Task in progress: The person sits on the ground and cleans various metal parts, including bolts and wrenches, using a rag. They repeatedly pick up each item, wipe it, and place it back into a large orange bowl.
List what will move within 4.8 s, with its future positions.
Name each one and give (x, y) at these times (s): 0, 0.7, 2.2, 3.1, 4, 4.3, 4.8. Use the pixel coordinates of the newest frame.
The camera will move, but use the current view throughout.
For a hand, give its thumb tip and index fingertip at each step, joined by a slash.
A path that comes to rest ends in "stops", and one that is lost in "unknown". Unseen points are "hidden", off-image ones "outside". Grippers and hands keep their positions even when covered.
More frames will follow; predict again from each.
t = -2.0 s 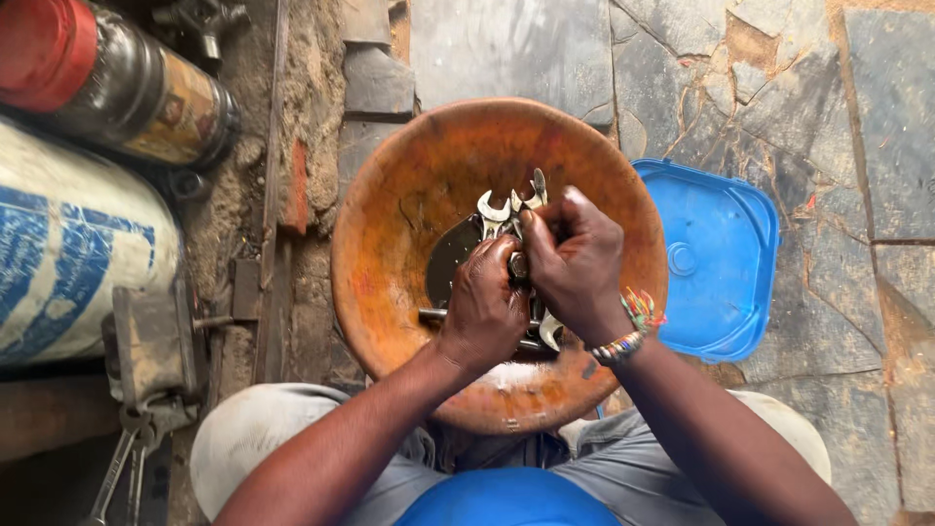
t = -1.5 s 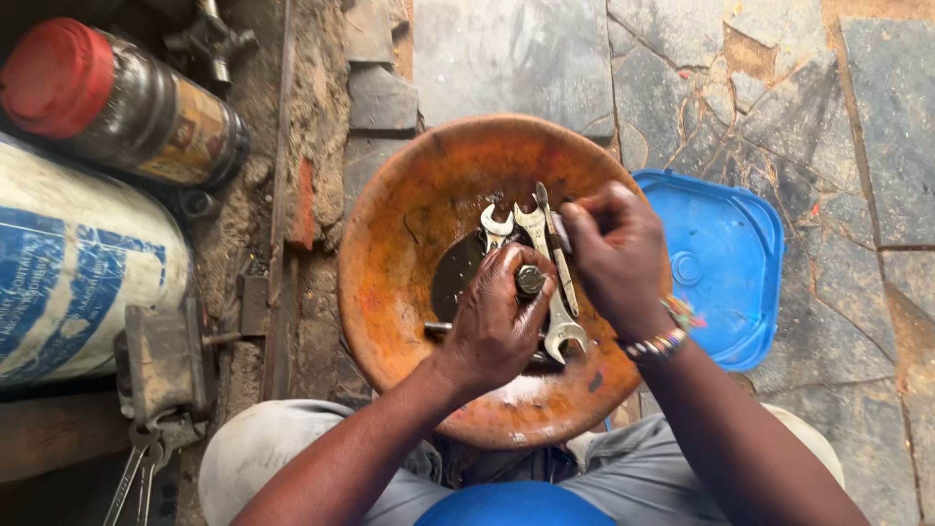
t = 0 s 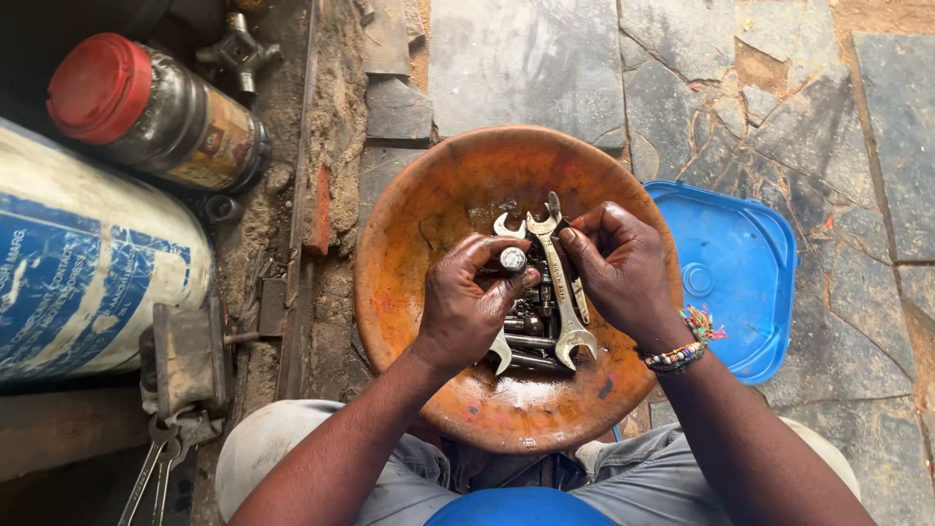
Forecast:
long steel hex-head bolt: (510, 263) (525, 269) (493, 309) (503, 316) (522, 283) (524, 289) (500, 312)
small dark gray rag: (564, 231) (537, 258) (540, 247) (542, 267) (535, 252) (534, 258) (529, 262)
left hand: (536, 278)/(527, 250) (532, 282)/(550, 255) (503, 255)/(523, 254) (522, 266)/(539, 264) (527, 289)/(538, 267) (537, 293)/(543, 267) (528, 282)/(543, 274)
right hand: (566, 233)/(569, 240) (540, 260)/(552, 255) (554, 256)/(549, 246) (547, 270)/(552, 267) (542, 259)/(555, 258) (538, 274)/(552, 272) (538, 265)/(544, 266)

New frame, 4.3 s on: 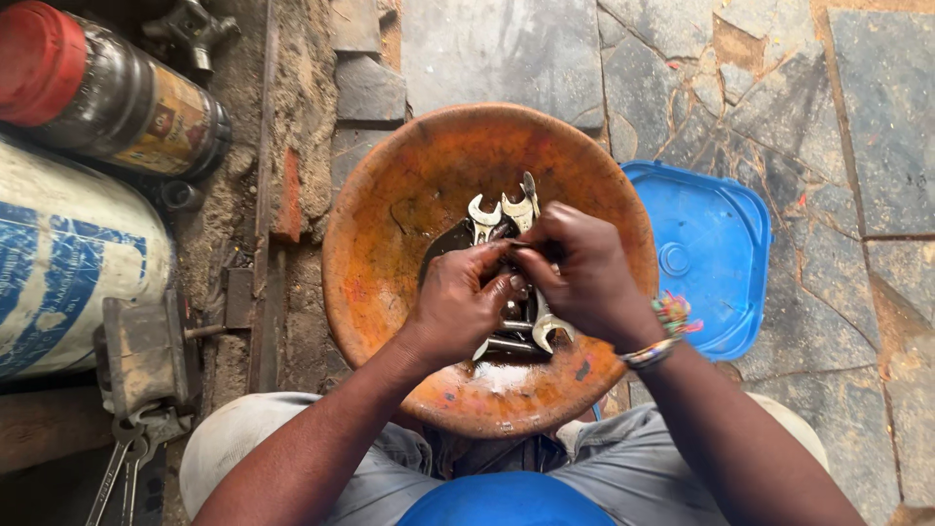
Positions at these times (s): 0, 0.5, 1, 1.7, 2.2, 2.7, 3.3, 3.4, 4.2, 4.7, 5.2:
long steel hex-head bolt: (504, 272) (480, 296) (473, 313) (493, 265) (468, 279) (470, 303) (487, 262) (489, 263) (500, 260) (463, 303) (470, 303)
small dark gray rag: (514, 240) (509, 244) (509, 232) (507, 235) (530, 229) (530, 232) (515, 246) (518, 244) (516, 233) (514, 243) (513, 247)
left hand: (517, 276)/(523, 249) (508, 264)/(524, 256) (516, 276)/(533, 276) (516, 265)/(529, 257) (497, 258)/(501, 245) (494, 249)/(511, 246) (497, 262)/(505, 251) (507, 258)/(518, 243) (506, 264)/(514, 260) (493, 255)/(517, 245) (493, 257)/(522, 246)
right hand: (518, 256)/(533, 253) (518, 247)/(524, 248) (523, 252)/(532, 252) (514, 246)/(522, 247) (534, 230)/(535, 237) (541, 232)/(527, 221) (520, 258)/(516, 247) (522, 258)/(515, 250) (522, 246)/(534, 241) (530, 250)/(522, 242) (532, 255)/(527, 251)

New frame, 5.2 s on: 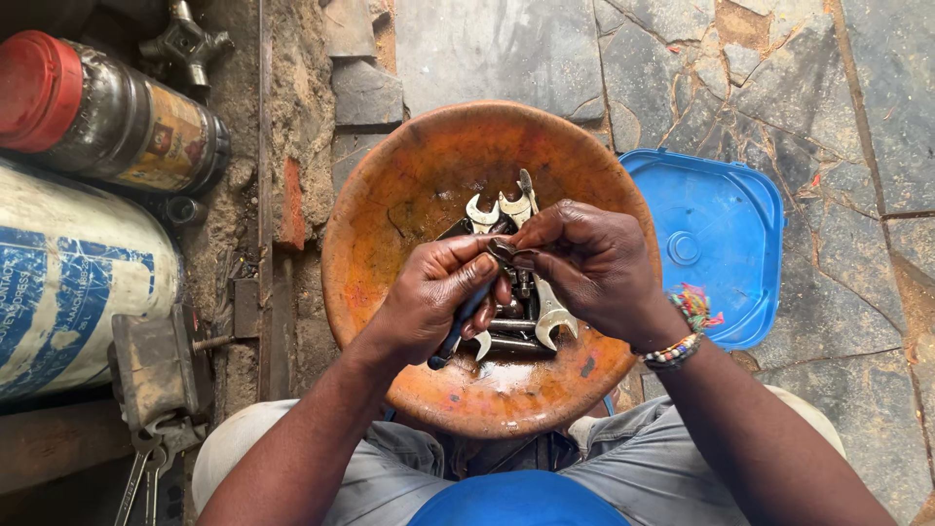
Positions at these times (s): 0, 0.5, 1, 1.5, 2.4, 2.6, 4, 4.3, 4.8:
long steel hex-head bolt: (469, 305) (471, 290) (491, 266) (498, 257) (434, 316) (431, 316) (495, 222) (506, 206) (496, 220)
small dark gray rag: (507, 247) (520, 217) (504, 234) (509, 227) (567, 219) (569, 219) hidden hidden hidden
left hand: (489, 258)/(518, 245) (489, 251)/(511, 240) (495, 285)/(507, 258) (498, 274)/(498, 249) (448, 274)/(455, 259) (451, 273)/(451, 264) (448, 212)/(456, 193) (436, 212)/(444, 184) (439, 198)/(445, 211)
right hand: (527, 254)/(521, 250) (527, 217)/(530, 217) (508, 250)/(511, 244) (520, 233)/(528, 231) (565, 267)/(559, 257) (565, 274)/(562, 262) (537, 246)/(529, 218) (561, 227)/(562, 190) (544, 245)/(535, 222)

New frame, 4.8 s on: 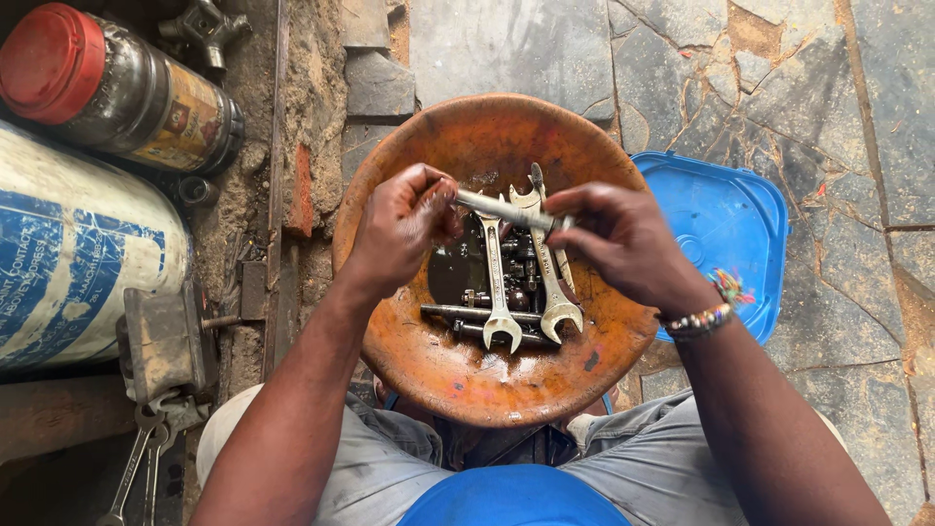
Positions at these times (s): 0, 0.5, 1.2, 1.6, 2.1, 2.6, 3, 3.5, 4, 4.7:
long steel hex-head bolt: (508, 210) (511, 222) (501, 198) (501, 201) (503, 198) (510, 201) (525, 216) (537, 225) (557, 250) hidden
left hand: (454, 186)/(458, 200) (467, 186)/(454, 216) (433, 180)/(452, 184) (428, 177)/(447, 187) (433, 179)/(450, 181) (432, 182)/(454, 184) (452, 191)/(471, 193) (476, 204)/(490, 205) (510, 228)/(523, 208) (499, 207)/(504, 194)
right hand: (555, 237)/(546, 215) (542, 244)/(561, 240) (576, 205)/(562, 190) (559, 228)/(563, 206) (565, 218)/(566, 199) (578, 229)/(579, 197) (593, 250)/(595, 216) (594, 255)/(582, 232) (575, 279)/(574, 278) (639, 286)/(650, 288)

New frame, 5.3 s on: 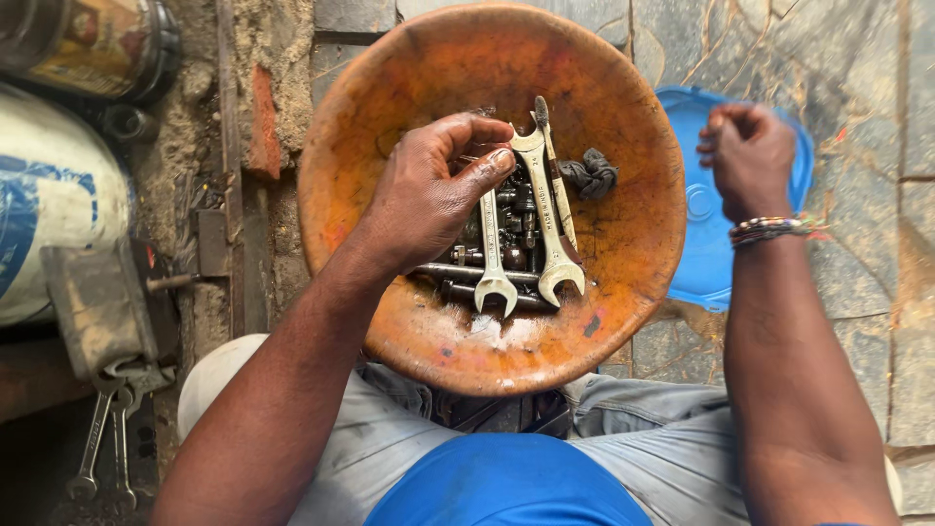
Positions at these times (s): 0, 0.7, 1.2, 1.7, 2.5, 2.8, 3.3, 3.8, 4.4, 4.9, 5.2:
long dark steel bolt: (475, 273) (442, 266) (472, 228) (471, 190) (445, 187) (517, 150) (507, 175) (472, 208) (488, 212) (473, 175) (476, 191)
small dark gray rag: (589, 174) (589, 174) (589, 174) (575, 167) hidden hidden hidden (457, 161) (457, 164) (510, 188) (439, 141)
left hand: (510, 157)/(512, 137) (496, 163)/(498, 144) (461, 131)/(441, 91) (481, 159)/(482, 154) (444, 131)/(448, 137) (465, 198)/(468, 203) (469, 196)/(469, 196) (430, 139)/(433, 136) (436, 119)/(422, 93) (491, 151)/(473, 119) (418, 115)/(408, 95)
right hand: (713, 121)/(705, 121) (465, 272)/(448, 257) (496, 251)/(493, 231) (581, 179)/(575, 159) (466, 215)/(450, 227) (539, 164)/(522, 187) (523, 216)/(534, 198) (498, 249)/(500, 230) (493, 231)/(511, 232) (502, 225)/(507, 217) (510, 225)/(528, 212)

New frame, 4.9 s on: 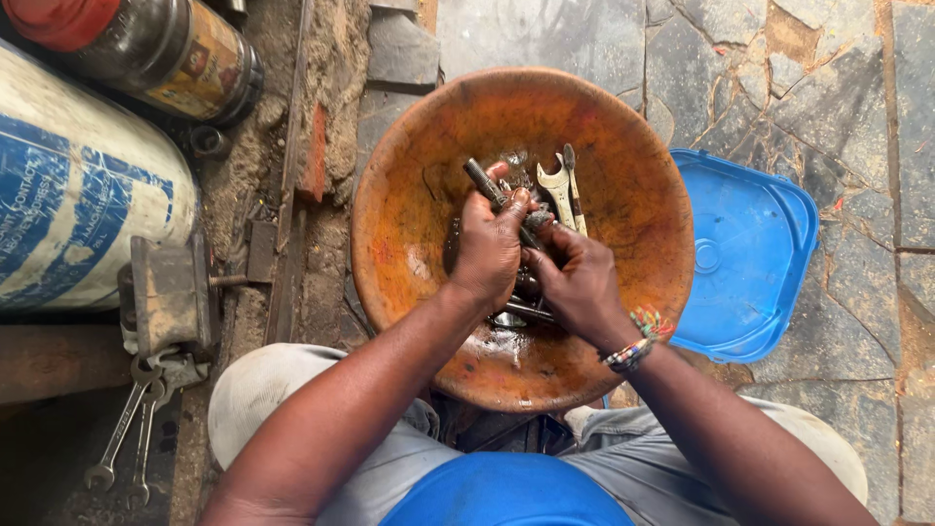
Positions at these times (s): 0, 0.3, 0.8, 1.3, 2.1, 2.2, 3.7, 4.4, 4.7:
long dark steel bolt: (505, 206) (508, 220) (514, 251) (503, 244) (516, 231) (518, 230) (537, 233) (535, 241) (548, 240)
small dark gray rag: (536, 221) (476, 176) (490, 181) (486, 180) (524, 219) (539, 218) (579, 235) (559, 224) (572, 222)
left hand: (522, 187)/(507, 159) (460, 152)/(452, 135) (450, 136)/(475, 141) (447, 132)/(470, 138) (466, 168)/(515, 170) (503, 185)/(534, 184) (557, 246)/(546, 231) (557, 253)/(549, 248) (561, 255)/(538, 239)
right hand: (526, 254)/(531, 247) (534, 253)/(552, 243) (525, 273)/(527, 290) (520, 270)/(518, 281) (529, 260)/(516, 276) (526, 262)/(521, 270) (594, 242)/(583, 234) (557, 234)/(556, 229) (585, 210)/(576, 208)

